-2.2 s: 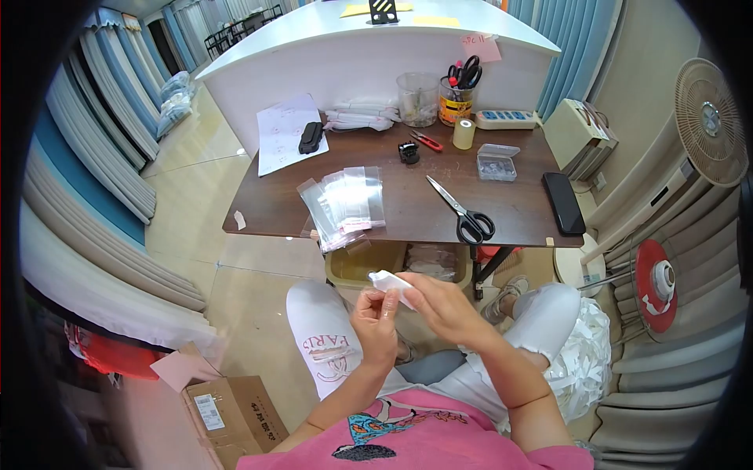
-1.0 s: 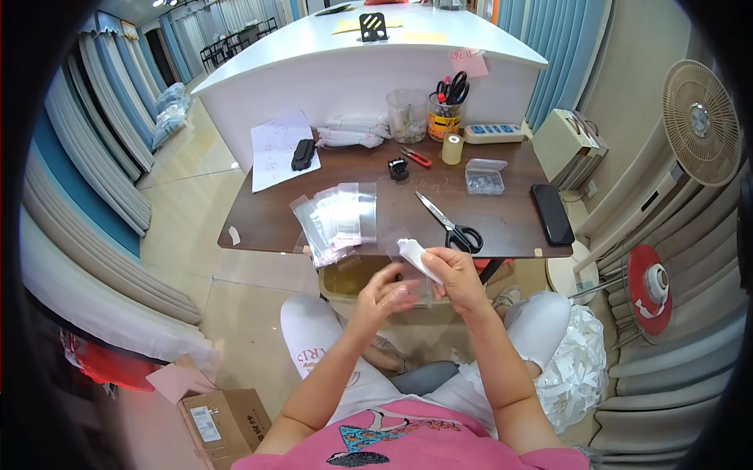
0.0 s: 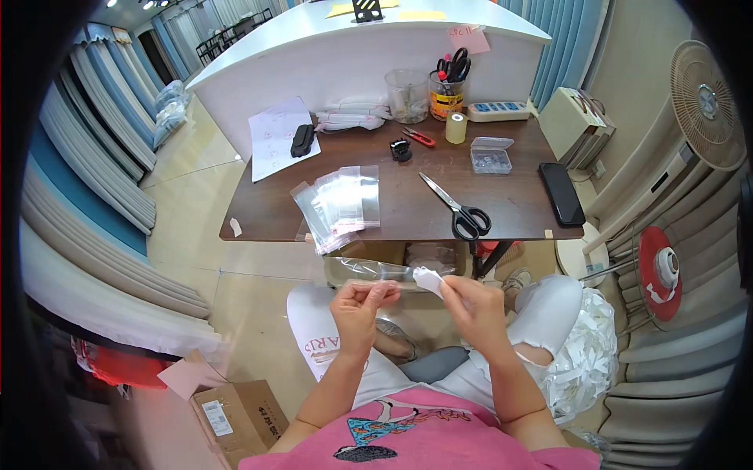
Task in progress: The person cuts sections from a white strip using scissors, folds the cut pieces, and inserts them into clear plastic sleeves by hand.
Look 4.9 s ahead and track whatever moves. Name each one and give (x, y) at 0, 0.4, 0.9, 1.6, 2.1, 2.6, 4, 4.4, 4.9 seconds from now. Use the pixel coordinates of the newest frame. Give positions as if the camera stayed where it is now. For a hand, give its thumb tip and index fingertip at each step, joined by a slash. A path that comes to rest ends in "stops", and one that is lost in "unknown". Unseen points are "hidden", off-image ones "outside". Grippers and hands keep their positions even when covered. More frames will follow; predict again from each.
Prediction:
folded white strip piece: (431, 282) (419, 297) (408, 297) (387, 286) (388, 287) (419, 311) hidden hidden hidden
clear plastic sleeve: (374, 271) (369, 265) (361, 277) (375, 281) (387, 288) (417, 310) hidden hidden hidden
long white segmented strip: hidden hidden hidden hidden hidden hidden (470, 338) (431, 328) (436, 339)
left hand: (380, 285)/(381, 286) (390, 289)/(391, 280) (405, 295)/(408, 290) (411, 294)/(413, 291) (422, 301)/(426, 302) (443, 317)/(453, 326) (406, 311)/(438, 299) (342, 269)/(362, 263) (371, 287)/(405, 281)
right hand: (446, 289)/(445, 279) (437, 302)/(432, 298) (426, 301)/(426, 293) (432, 304)/(429, 289) (435, 306)/(438, 291) (445, 304)/(440, 302) (473, 337)/(467, 342) (475, 348)/(464, 344) (448, 327)/(435, 321)

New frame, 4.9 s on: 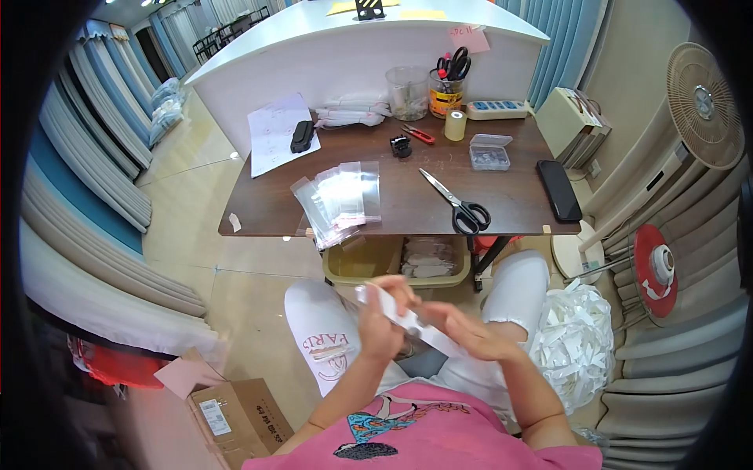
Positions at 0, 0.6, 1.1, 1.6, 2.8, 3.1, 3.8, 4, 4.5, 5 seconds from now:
large black-handled scissors: (456, 203) (456, 203) (456, 203) (456, 203) (411, 374) (392, 356) (454, 203) (447, 205) stops
long white segmented strip: (433, 337) (426, 346) (414, 329) (427, 340) (422, 333) (442, 316) (467, 354) stops
folded white strip piece: hidden hidden hidden hidden (340, 299) (350, 302) (378, 303) (385, 304) (405, 292) (398, 296)
left hand: (367, 285)/(402, 279) (346, 284)/(380, 294) (422, 326)/(434, 319) (393, 313)/(402, 309) (307, 285)/(333, 267) (320, 292)/(343, 269) (350, 280)/(376, 270) (358, 284)/(384, 262) (388, 290)/(388, 292) (380, 289)/(392, 284)
right hand: (444, 324)/(431, 319) (442, 325)/(425, 323) (420, 323)/(410, 319) (436, 345)/(437, 341) (427, 400)/(416, 376) (410, 386)/(399, 356) (462, 226)/(464, 212) (397, 317)/(399, 311) (425, 308)/(427, 303) (437, 327)/(422, 317)

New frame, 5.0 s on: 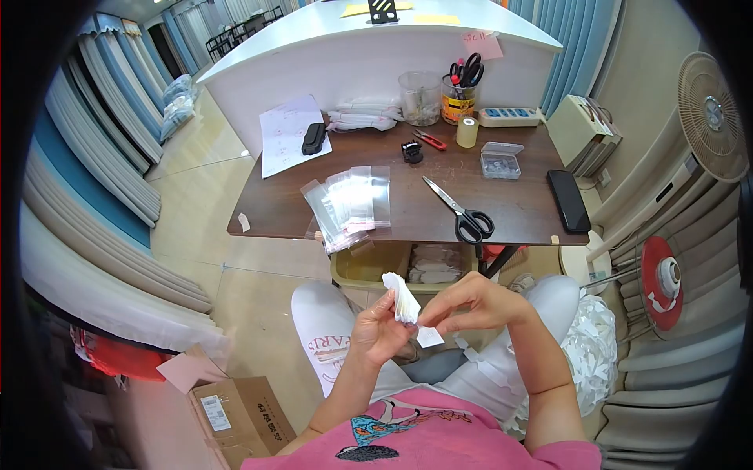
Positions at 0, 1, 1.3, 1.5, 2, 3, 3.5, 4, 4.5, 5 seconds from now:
folded white strip piece: (404, 301) (397, 282) (450, 260) (454, 272) (440, 221) (469, 232) (435, 280) (438, 301) (424, 306) (410, 296)
clear plastic sleeve: hidden hidden (382, 197) (387, 199) (422, 254) (449, 244) (423, 300) (367, 264) (378, 264) (388, 281)
clear plastic sleeve: hidden hidden hidden hidden (394, 226) (405, 197) stops
left hand: (386, 292)/(398, 288) (397, 292)/(391, 293) (388, 225)/(384, 220) (386, 211)/(381, 206) (428, 262)/(419, 231) (422, 173)/(405, 159) (428, 299)/(437, 299) (386, 281)/(393, 278) (410, 302)/(416, 294) (410, 301)/(415, 295)
right hand: (442, 332)/(426, 322) (412, 286)/(406, 273) (454, 260)/(451, 260) (460, 269)/(456, 270) (445, 217)/(438, 222) (477, 231)/(470, 234) (443, 273)/(436, 274) (447, 309)/(449, 304) (432, 305)/(429, 303) (444, 312)/(442, 296)

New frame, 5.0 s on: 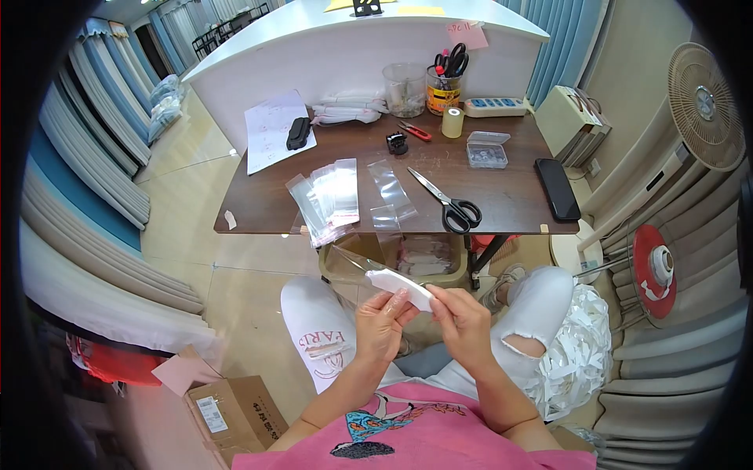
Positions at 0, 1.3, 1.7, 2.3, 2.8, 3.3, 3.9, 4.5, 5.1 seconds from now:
long white segmented strip: (463, 350) (463, 350) (494, 368) (338, 340) (369, 348) (409, 340) (408, 342) (399, 332) (397, 337)
folded white strip piece: (401, 289) (459, 293) hidden hidden hidden hidden hidden hidden hidden
clear plastic sleeve: (379, 275) (456, 292) hidden hidden hidden hidden hidden hidden hidden
left hand: (401, 295)/(406, 288) (463, 349)/(464, 341) (419, 353)/(415, 337) (437, 330)/(448, 309) (343, 280)/(376, 267) (332, 285)/(365, 285) (317, 288)/(355, 288) (411, 314)/(423, 303) (388, 335)/(416, 301)
right hand: (436, 304)/(433, 288) (475, 294)/(478, 295) (485, 354)/(500, 345) (473, 329)/(472, 338) (471, 349)/(467, 345) (465, 348)/(454, 348) (460, 342)/(445, 350) (436, 311)/(439, 303) (424, 327)/(420, 325)

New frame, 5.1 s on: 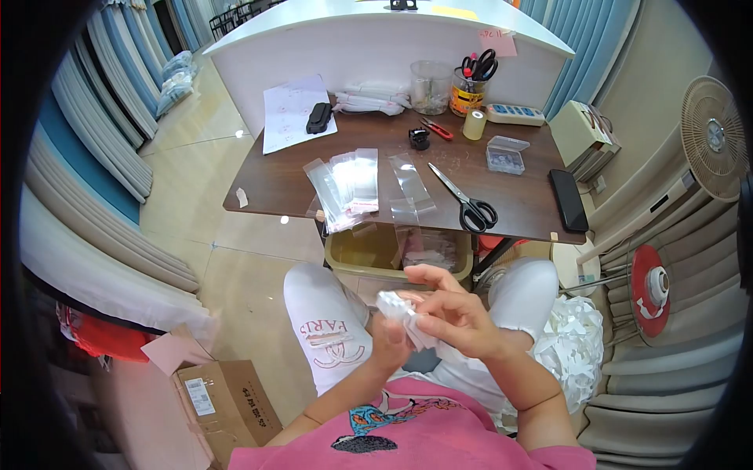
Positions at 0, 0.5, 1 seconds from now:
large black-handled scissors: (464, 199) (463, 200) (465, 328)
long white segmented strip: (412, 323) (353, 312) (397, 329)
left hand: (386, 328)/(414, 298) (269, 265)/(291, 265) (333, 275)/(360, 274)
right hand: (423, 323)/(419, 321) (484, 219)/(486, 200) (469, 348)/(462, 316)

